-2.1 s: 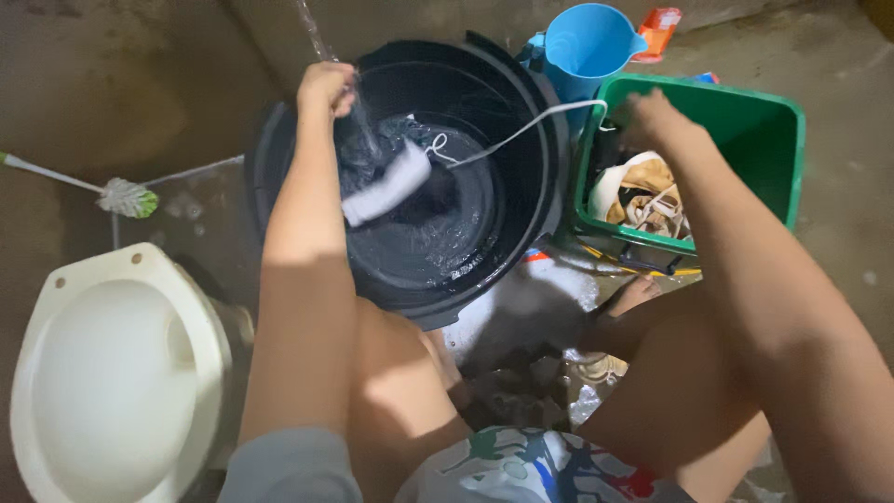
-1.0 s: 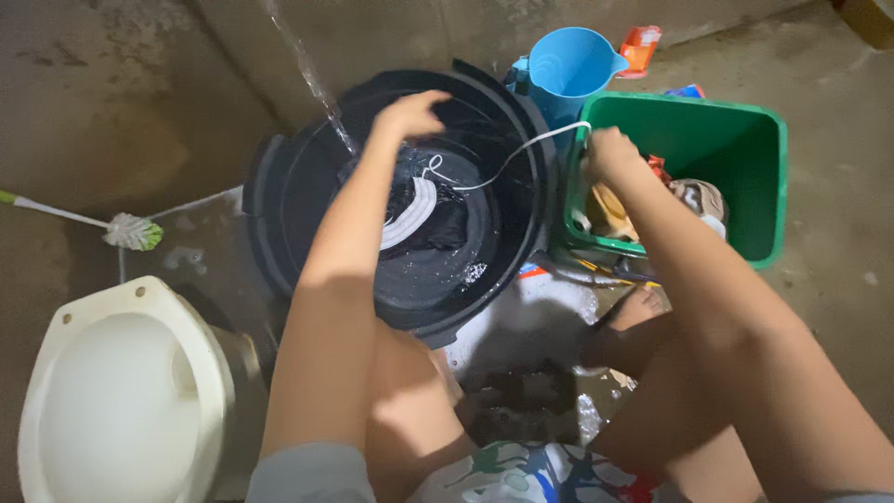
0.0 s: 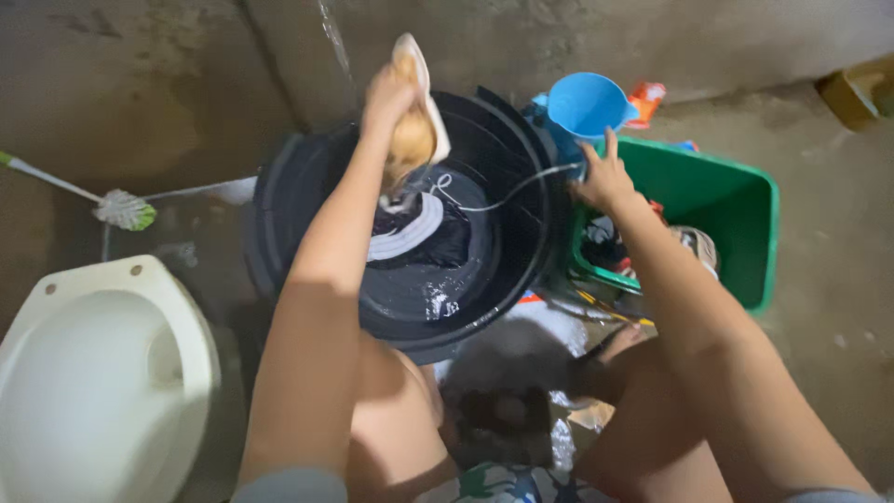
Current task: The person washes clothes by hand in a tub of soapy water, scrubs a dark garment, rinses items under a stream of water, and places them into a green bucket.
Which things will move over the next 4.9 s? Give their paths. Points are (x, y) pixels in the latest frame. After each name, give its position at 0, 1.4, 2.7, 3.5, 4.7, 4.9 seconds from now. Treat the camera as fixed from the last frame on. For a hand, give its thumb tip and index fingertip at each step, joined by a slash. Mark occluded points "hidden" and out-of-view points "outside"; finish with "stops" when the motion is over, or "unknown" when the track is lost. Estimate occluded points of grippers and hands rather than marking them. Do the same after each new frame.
tan and white bra: (412, 133) (366, 226) stops
large black garment: (603, 240) (598, 222) (608, 174) (463, 233) stops
small black cloth: hidden hidden hidden (616, 228) (617, 212) (634, 160)
left hand: (418, 87)/(407, 78) (545, 194)/(581, 159) (606, 142)/(597, 98) (505, 130)/(506, 133) (596, 232)/(623, 171) (634, 194)/(645, 129)
right hand: (574, 189)/(578, 146) (581, 218)/(603, 163) (610, 117)/(619, 86) (607, 191)/(607, 171) (611, 204)/(617, 192) (622, 151)/(632, 137)

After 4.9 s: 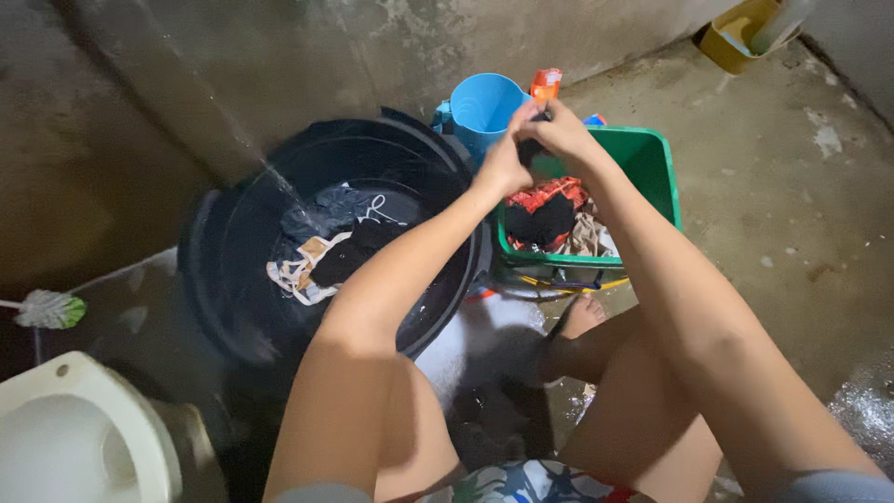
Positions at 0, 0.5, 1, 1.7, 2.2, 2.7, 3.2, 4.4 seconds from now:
small black cloth: (532, 140) (436, 124) (417, 231) (417, 231) (417, 231) hidden hidden hidden
small black cloth: (539, 221) (539, 221) (539, 221) (539, 221) (513, 216) (555, 199) (473, 198) (412, 233)
left hand: (542, 172)/(534, 108) (434, 143)/(421, 116) (433, 175)/(421, 145) (547, 205)/(557, 181) (545, 222)/(549, 198) (567, 173)/(568, 159) (485, 154)/(467, 128) (597, 231)/(599, 214)
right hand: (521, 133)/(528, 117) (448, 151)/(443, 100) (511, 185)/(502, 156) (590, 207)/(582, 182) (585, 212)/(577, 179) (559, 205)/(562, 160) (474, 190)/(466, 160) (615, 250)/(614, 224)

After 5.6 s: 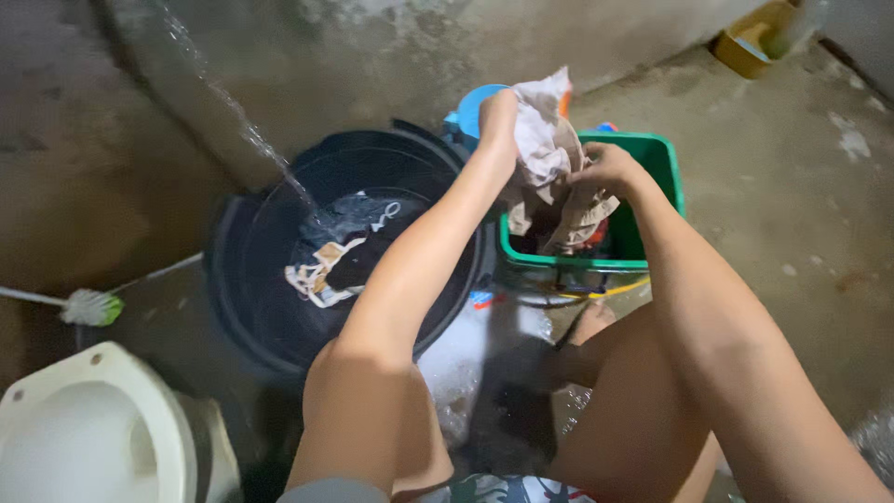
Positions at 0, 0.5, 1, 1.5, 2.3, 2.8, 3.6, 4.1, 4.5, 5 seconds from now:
beige and white garment: (556, 165) (424, 139) (347, 216) (352, 225) stops
red patterned garment: (594, 240) (594, 240) (594, 240) (594, 240) (528, 207) (528, 174) (371, 117) (399, 256) stops
left hand: (516, 96)/(528, 97) (335, 65)/(351, 62) (296, 113)/(298, 106) (485, 146)/(485, 141) (567, 223)/(557, 205) (517, 142)/(514, 142) (328, 75)/(328, 65) (390, 159)/(387, 145) (521, 173)/(521, 161) (562, 244)/(561, 237)
right hand: (566, 180)/(573, 163) (456, 147)/(475, 123) (403, 232)/(393, 200) (520, 201)/(496, 180) (587, 212)/(576, 203) (549, 210)/(577, 138) (397, 164)/(402, 121) (473, 195)/(451, 161) (555, 214)/(538, 179) (591, 239)/(574, 218)

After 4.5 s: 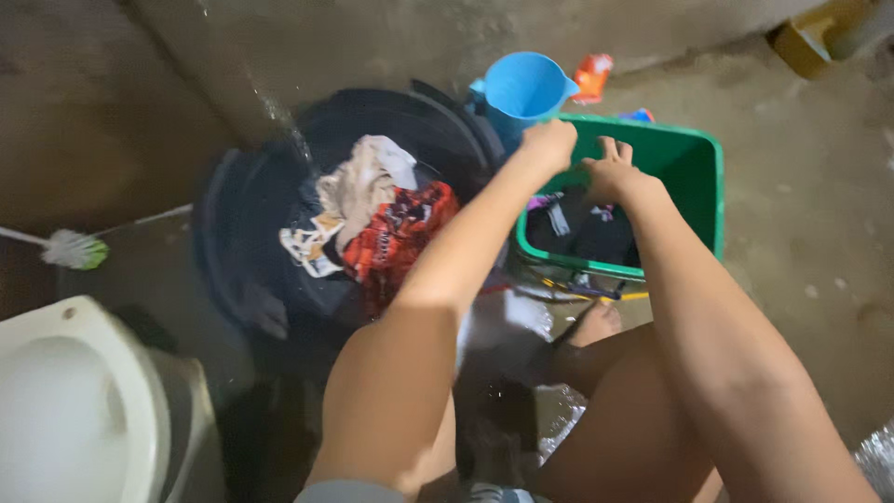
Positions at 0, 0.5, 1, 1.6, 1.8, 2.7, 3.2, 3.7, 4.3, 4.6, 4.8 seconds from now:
plain black garment: (603, 238) (603, 238) (599, 259) (574, 213) (555, 216) (414, 148) (367, 196) stops
black garment with gray waistband: (556, 221) (556, 221) (556, 221) (556, 221) (556, 221) (556, 221) (556, 221) (556, 221) (576, 225) (568, 202) (571, 166)
left hand: (558, 160)/(560, 146) (586, 239)/(586, 231) (585, 284)/(587, 284) (608, 152)/(601, 178) (570, 143)/(570, 166) (409, 78)/(420, 97) (529, 117)/(532, 131) (590, 217)/(593, 172) (569, 207)/(586, 186) (572, 176)/(575, 152) (574, 131)/(563, 101)
right hand: (587, 209)/(574, 168) (622, 241)/(606, 215) (623, 251)/(617, 225) (602, 236)/(601, 198) (575, 196)/(574, 183) (452, 151)/(451, 129) (534, 174)/(525, 159) (605, 207)/(597, 199) (625, 219)/(627, 208) (603, 248)/(613, 222) (580, 242)/(605, 195)

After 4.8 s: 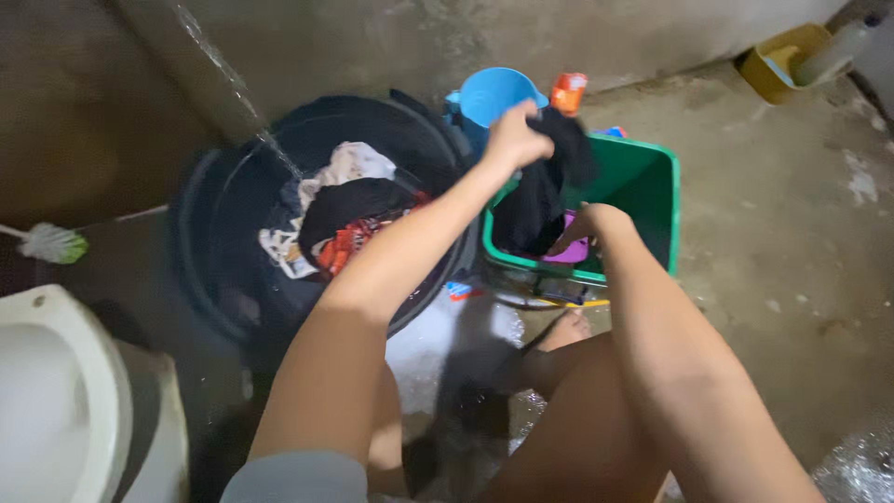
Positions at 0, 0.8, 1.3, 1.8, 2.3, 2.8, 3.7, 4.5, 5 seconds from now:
black garment with gray waistband: (542, 182) (371, 201) (368, 221) stops
purple garment: (570, 245) (570, 245) (570, 245) (570, 245) (539, 221) (545, 237) (515, 118) (409, 228) (409, 228)
left hand: (546, 149)/(535, 120) (357, 143)/(345, 121) (430, 142)/(432, 138) (541, 188)/(539, 183) (547, 237)/(544, 230) (544, 240)/(539, 232) (503, 104)/(497, 110) (429, 143)/(417, 134) (534, 211)/(539, 203)
right hand: (554, 255)/(580, 210) (451, 217)/(429, 183) (523, 223)/(490, 201) (570, 227)/(550, 207) (591, 221)/(585, 217) (602, 224)/(594, 217) (516, 180)/(532, 141) (485, 196)/(466, 181) (567, 222)/(550, 214)

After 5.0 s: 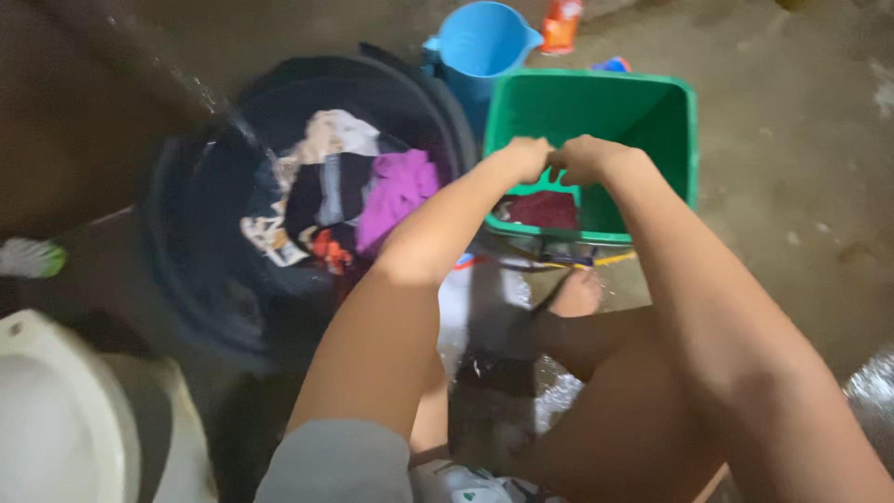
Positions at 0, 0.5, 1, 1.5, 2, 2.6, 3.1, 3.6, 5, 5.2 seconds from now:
red patterned garment: (331, 253) (331, 253) (331, 253) (331, 253) (331, 253) (331, 253) (331, 253) hidden (358, 228) (321, 221)
purple garment: (395, 198) (395, 198) (395, 198) (395, 198) (395, 198) (395, 198) (395, 198) (409, 231) (204, 215) (204, 215)
maroon garment with white trim: (542, 210) (539, 230) (538, 210) (503, 146) (351, 195) (328, 213) (328, 213) (328, 213) hidden hidden
left hand: (530, 172)/(536, 162) (550, 230)/(565, 222) (535, 205)/(541, 196) (500, 127)/(501, 93) (365, 117)/(366, 89) (488, 160)/(476, 148) (395, 140)/(395, 134) (415, 223)/(418, 174) (393, 227)/(396, 203) (304, 197)/(303, 174)
right hand: (568, 184)/(549, 176) (577, 188)/(573, 183) (590, 193)/(590, 181) (501, 170)/(521, 105) (442, 183)/(441, 129) (603, 173)/(617, 139) (470, 157)/(468, 125) (408, 187)/(400, 167) (441, 208)/(442, 205) (442, 207)/(442, 203)

